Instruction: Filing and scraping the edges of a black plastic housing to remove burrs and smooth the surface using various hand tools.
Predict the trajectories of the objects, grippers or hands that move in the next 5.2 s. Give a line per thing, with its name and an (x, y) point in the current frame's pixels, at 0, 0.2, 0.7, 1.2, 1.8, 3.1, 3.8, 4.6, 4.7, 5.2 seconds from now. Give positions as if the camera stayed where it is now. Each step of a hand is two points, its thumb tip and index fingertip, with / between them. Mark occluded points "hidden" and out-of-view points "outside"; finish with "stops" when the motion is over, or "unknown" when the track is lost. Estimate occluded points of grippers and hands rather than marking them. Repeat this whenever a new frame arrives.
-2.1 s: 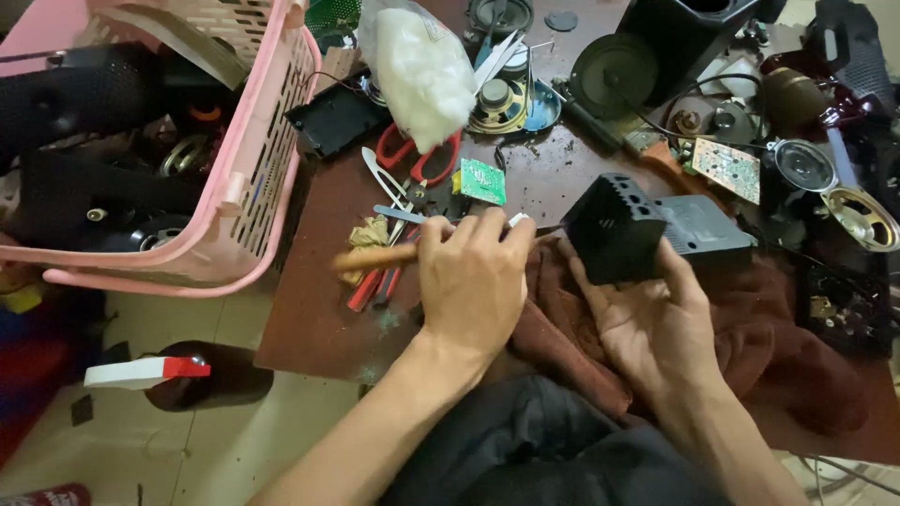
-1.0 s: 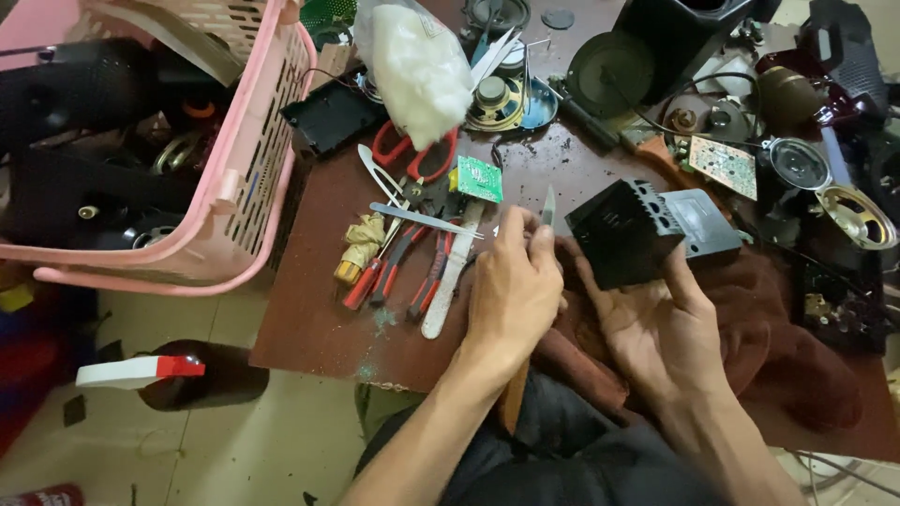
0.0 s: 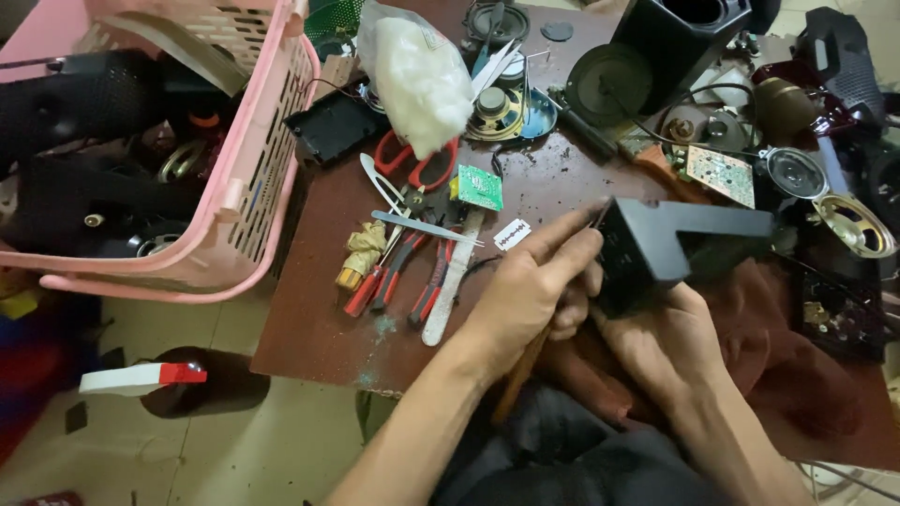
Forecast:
black plastic housing: (668, 250) (662, 243) (659, 229) (660, 216) (674, 191) (653, 198) (645, 200) stops
wooden-handled knife: (550, 315) (537, 293) (558, 270) (552, 268) (564, 246) (535, 280) (533, 285) (534, 270) (542, 278) (551, 277)
left hand: (595, 230)/(607, 206) (588, 240)/(600, 207) (590, 240)/(595, 199) (580, 236)/(594, 193) (597, 225)/(612, 172) (554, 214)/(552, 219) (563, 217)/(556, 231) (562, 203)/(552, 215) (577, 218)/(564, 228) (586, 222)/(569, 231)
right hand: (649, 273)/(635, 254) (656, 273)/(643, 265) (700, 264)/(672, 274) (707, 255)/(689, 236) (712, 235)/(691, 215) (703, 241)/(675, 232) (694, 245)/(669, 232) (682, 244)/(651, 233) (683, 242)/(652, 230) (689, 243)/(664, 232)

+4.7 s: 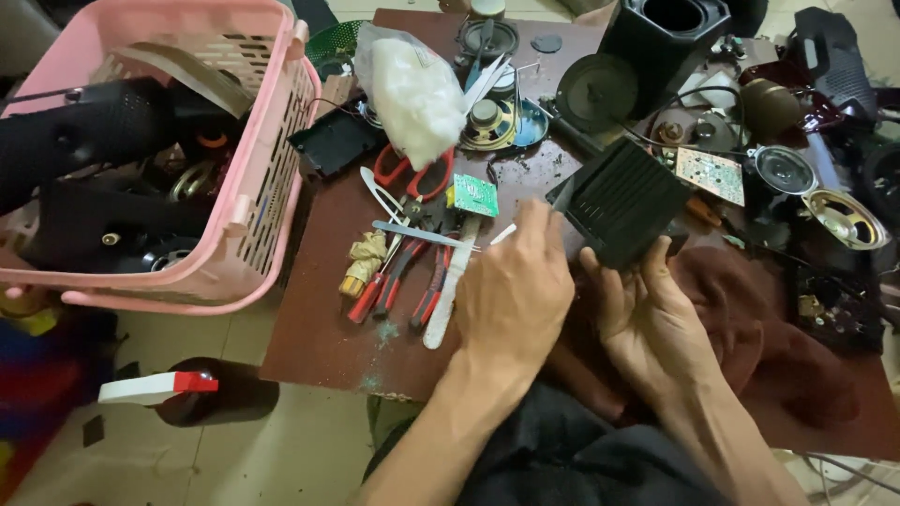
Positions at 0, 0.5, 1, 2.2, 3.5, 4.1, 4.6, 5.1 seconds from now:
black plastic housing: (624, 202) (629, 201) (628, 205) (628, 206) (627, 207) (624, 210) (625, 215) (619, 222)
wooden-handled knife: (529, 281) (537, 280) (530, 280) (532, 279) (532, 280) (527, 279) (512, 291) (509, 318)
left hand: (558, 223)/(549, 232) (567, 226)/(554, 236) (556, 215)/(547, 231) (556, 214)/(552, 231) (558, 217)/(551, 236) (552, 213)/(545, 228) (553, 214)/(533, 226) (535, 210)/(532, 225)
right hand: (667, 243)/(637, 233) (674, 244)/(648, 234) (672, 249)/(641, 238) (668, 248)/(639, 234) (668, 248)/(637, 237) (666, 252)/(634, 238) (665, 254)/(630, 242) (661, 258)/(622, 247)

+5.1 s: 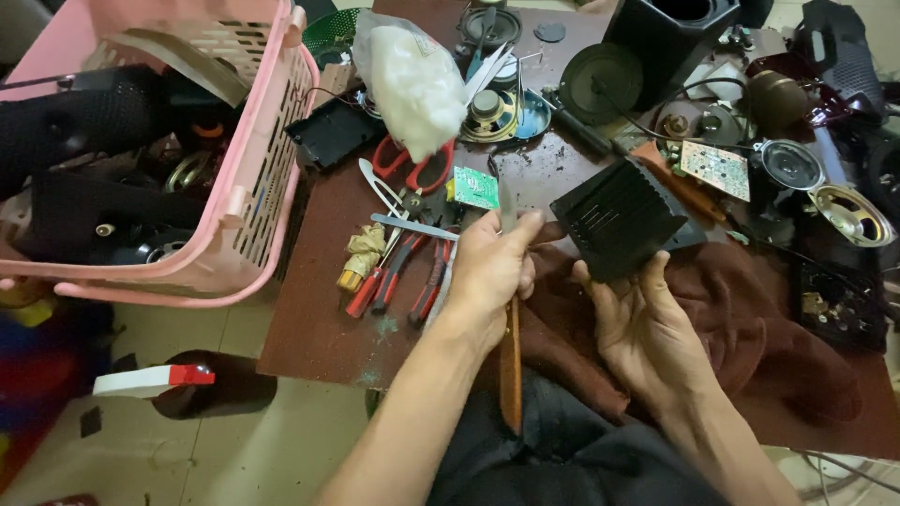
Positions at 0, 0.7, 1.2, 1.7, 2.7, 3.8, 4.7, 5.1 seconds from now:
black plastic housing: (623, 219) (624, 233) (644, 236) (682, 215) (665, 222) (639, 228) (615, 238) (625, 258)
wooden-handled knife: (510, 316) (528, 302) (542, 299) (562, 277) (533, 290) (538, 300) (508, 284) (527, 285)
left hand: (538, 207)/(535, 221) (548, 222)/(559, 209) (580, 235)/(581, 197) (610, 238)/(612, 176) (578, 228)/(594, 190) (557, 220)/(585, 205) (548, 229)/(554, 209) (590, 247)/(619, 224)
right hand: (665, 256)/(626, 245) (685, 233)/(622, 257) (685, 250)/(637, 241) (708, 239)/(647, 226) (698, 240)/(642, 222) (681, 254)/(626, 238) (673, 251)/(658, 261) (604, 296)/(618, 219)

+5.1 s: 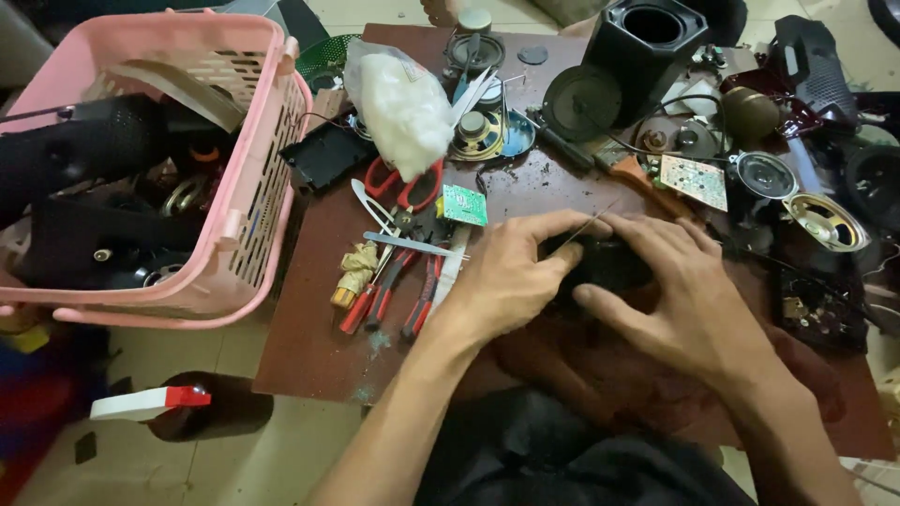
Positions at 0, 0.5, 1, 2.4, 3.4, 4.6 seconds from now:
black plastic housing: (607, 264) (616, 238) (606, 238) (606, 237) (602, 234) (600, 233)
wooden-handled knife: (513, 292) (507, 319) (511, 318) (505, 325) (487, 319) (485, 318)
left hand: (573, 254)/(600, 231) (542, 260)/(554, 262) (564, 247)/(534, 260) (569, 250)/(527, 288) (577, 234)/(536, 280) (575, 233)/(530, 269)
right hand: (588, 301)/(600, 226) (576, 269)/(584, 237) (560, 268)/(564, 258) (562, 260)/(567, 260) (567, 254)/(579, 258) (566, 250)/(581, 261)

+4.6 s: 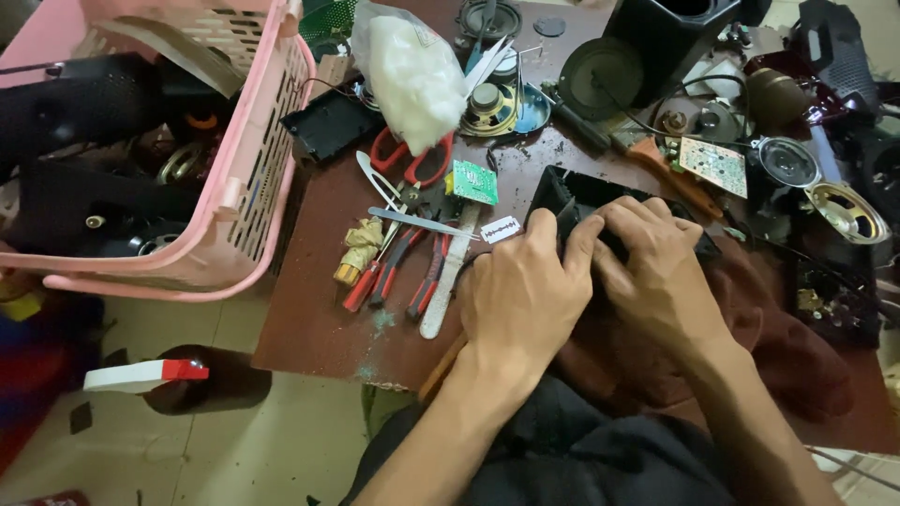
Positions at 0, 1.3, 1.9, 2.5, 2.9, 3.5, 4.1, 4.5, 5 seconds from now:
wooden-handled knife: (499, 306) (494, 303) (480, 301) (488, 309) (511, 315) (502, 321) stops
left hand: (598, 221)/(545, 257) (595, 226)/(541, 254) (593, 242)/(539, 257) (586, 245)/(539, 270) (587, 238)/(558, 286) (591, 245)/(548, 275) (590, 248)/(562, 290) (585, 243)/(542, 271) (583, 238)/(550, 283)
right hand: (582, 239)/(597, 250) (575, 250)/(590, 250) (576, 249)/(589, 255) (578, 255)/(585, 256) (574, 258)/(580, 250) stops

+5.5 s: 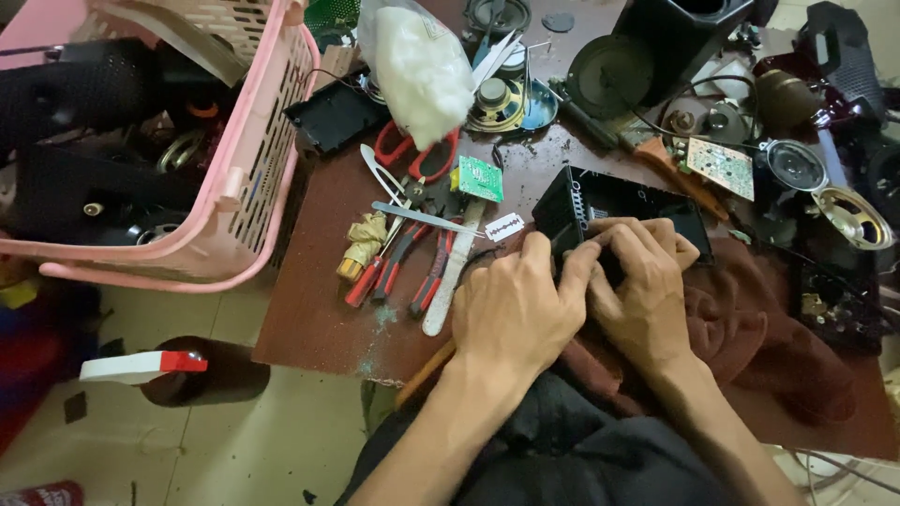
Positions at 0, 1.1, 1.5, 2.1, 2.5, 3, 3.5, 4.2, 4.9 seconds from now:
wooden-handled knife: (489, 316) (458, 247) (457, 252) (459, 248) (465, 251) (405, 255) (388, 267) (370, 266) (320, 241)
left hand: (594, 247)/(539, 273) (555, 252)/(556, 254) (554, 256)/(553, 255) (560, 254)/(557, 254) (569, 252)/(562, 255) (508, 245)/(500, 243) (498, 248)/(487, 246) (467, 239)/(466, 229) (410, 189)/(392, 191)
right hand: (586, 260)/(587, 254) (553, 264)/(590, 257) (556, 261)/(591, 255) (560, 262)/(592, 253) (559, 264)/(595, 255) (573, 234)/(601, 239) (599, 232)/(606, 244) (583, 246)/(605, 248) (585, 247)/(596, 231)

